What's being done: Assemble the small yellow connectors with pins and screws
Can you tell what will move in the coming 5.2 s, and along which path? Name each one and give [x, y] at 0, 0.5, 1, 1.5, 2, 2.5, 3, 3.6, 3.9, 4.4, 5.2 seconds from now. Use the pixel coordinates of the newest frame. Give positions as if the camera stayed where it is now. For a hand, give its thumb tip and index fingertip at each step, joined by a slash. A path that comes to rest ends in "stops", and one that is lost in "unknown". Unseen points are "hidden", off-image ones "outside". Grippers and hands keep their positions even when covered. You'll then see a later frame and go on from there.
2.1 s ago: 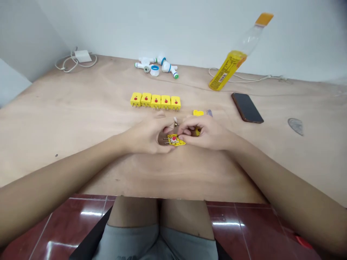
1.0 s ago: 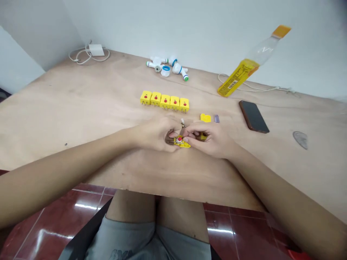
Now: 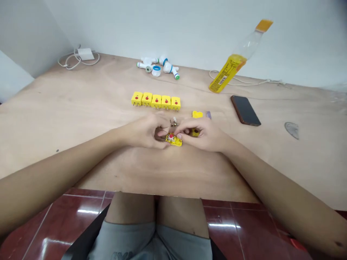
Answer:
small purple-handled screwdriver: [209, 116] [209, 116] [209, 116] [209, 116] [209, 116] [209, 116] [209, 116] [209, 116] [214, 112] [227, 105] [212, 117]
left hand: [168, 144]/[155, 134] [170, 145]/[155, 135] [171, 143]/[155, 135] [170, 143]/[155, 136] [171, 143]/[155, 136] [169, 141]/[155, 135] [170, 141]/[155, 135] [166, 120]/[171, 121] [168, 121]/[172, 124] [173, 115]/[168, 118] [185, 117]/[172, 116]

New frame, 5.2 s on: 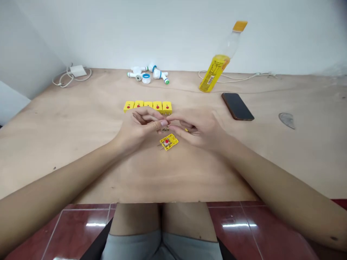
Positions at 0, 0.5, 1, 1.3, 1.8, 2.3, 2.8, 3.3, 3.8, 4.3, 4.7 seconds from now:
small purple-handled screwdriver: [199, 120] [192, 128] [187, 133] [187, 134] [188, 135] [187, 134] [211, 99] [183, 104] [182, 109] [178, 115] [172, 130]
tiny metal screw: [168, 124] [167, 125] [167, 136] hidden hidden hidden hidden hidden hidden hidden hidden
left hand: [173, 123]/[162, 122] [174, 123]/[162, 121] [166, 148]/[154, 141] [164, 147]/[153, 142] [162, 147]/[153, 143] [162, 148]/[152, 143] [162, 148]/[159, 141] [162, 148]/[174, 138] stops
right hand: [171, 125]/[165, 123] [171, 124]/[169, 128] [172, 137]/[172, 141] [174, 139]/[174, 143] [174, 139]/[174, 144] [173, 139]/[171, 144] [194, 84]/[183, 88] [196, 65]/[186, 109] [194, 73]/[184, 113] [180, 89]/[175, 116] [173, 101]/[164, 112]

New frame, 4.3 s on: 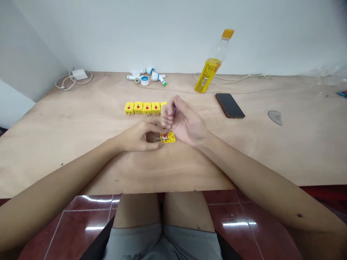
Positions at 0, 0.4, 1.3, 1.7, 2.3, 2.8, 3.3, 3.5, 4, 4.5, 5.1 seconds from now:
small purple-handled screwdriver: [173, 112] [168, 125] [171, 110] [170, 122] [173, 119] [173, 115] [170, 118] [172, 111] [173, 115] [170, 117] [173, 111]
right hand: [175, 91]/[171, 114] [169, 100]/[162, 111] [170, 100]/[159, 112] [169, 103]/[158, 115] [170, 102]/[160, 112] [173, 99]/[163, 111] [169, 100]/[163, 113] [170, 99]/[164, 111] [170, 101]/[163, 112] [169, 100]/[164, 116] [172, 94]/[164, 111]

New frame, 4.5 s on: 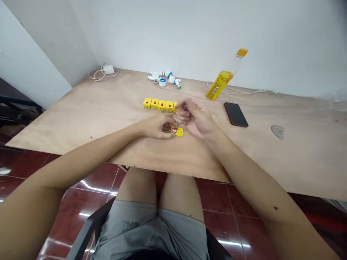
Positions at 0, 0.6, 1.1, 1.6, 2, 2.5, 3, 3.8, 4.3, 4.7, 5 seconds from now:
open yellow connector with red button: [177, 131] [177, 131] [177, 131] [177, 131] [176, 131] [176, 131] [176, 131] [166, 128] stops
small purple-handled screwdriver: [184, 111] [187, 107] [184, 109] [184, 112] [181, 114] [181, 115] [189, 109] [187, 121] [192, 114] stops
right hand: [187, 97]/[178, 111] [189, 93]/[179, 107] [188, 98]/[180, 109] [189, 95]/[181, 109] [184, 100]/[180, 112] [185, 101]/[179, 113] [197, 88]/[189, 108] [177, 124]/[172, 125] [177, 117]/[176, 117] [174, 113]/[173, 112] [175, 112]/[173, 111]

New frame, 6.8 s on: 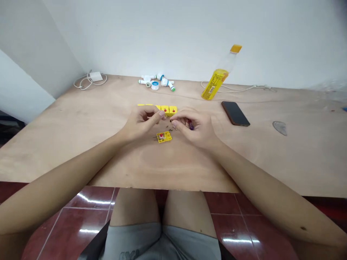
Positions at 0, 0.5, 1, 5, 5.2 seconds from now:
small purple-handled screwdriver: [191, 126] [185, 134] [183, 136] [182, 138] [182, 140]
small metal contact clip: [171, 121] [168, 133] [167, 136] [166, 137] hidden
left hand: [169, 112]/[164, 121] [159, 141]/[155, 139] [154, 144]/[157, 143] [156, 140]/[155, 142] [155, 141]/[156, 143]
right hand: [172, 121]/[170, 122] [168, 135]/[167, 137] [169, 136]/[168, 140] stops

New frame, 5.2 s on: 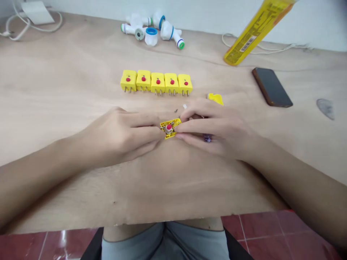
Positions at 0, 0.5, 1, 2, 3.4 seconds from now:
small purple-handled screwdriver: [207, 138] [206, 135] [202, 138] [198, 138] [204, 115]
left hand: [159, 141]/[161, 143] [166, 143]/[165, 133] [167, 141]/[174, 128] [160, 141]/[168, 140] [161, 142]/[167, 126]
right hand: [180, 134]/[177, 136] [179, 132]/[173, 134] [177, 135]/[171, 137] [175, 134]/[171, 139] [183, 117]/[180, 119]

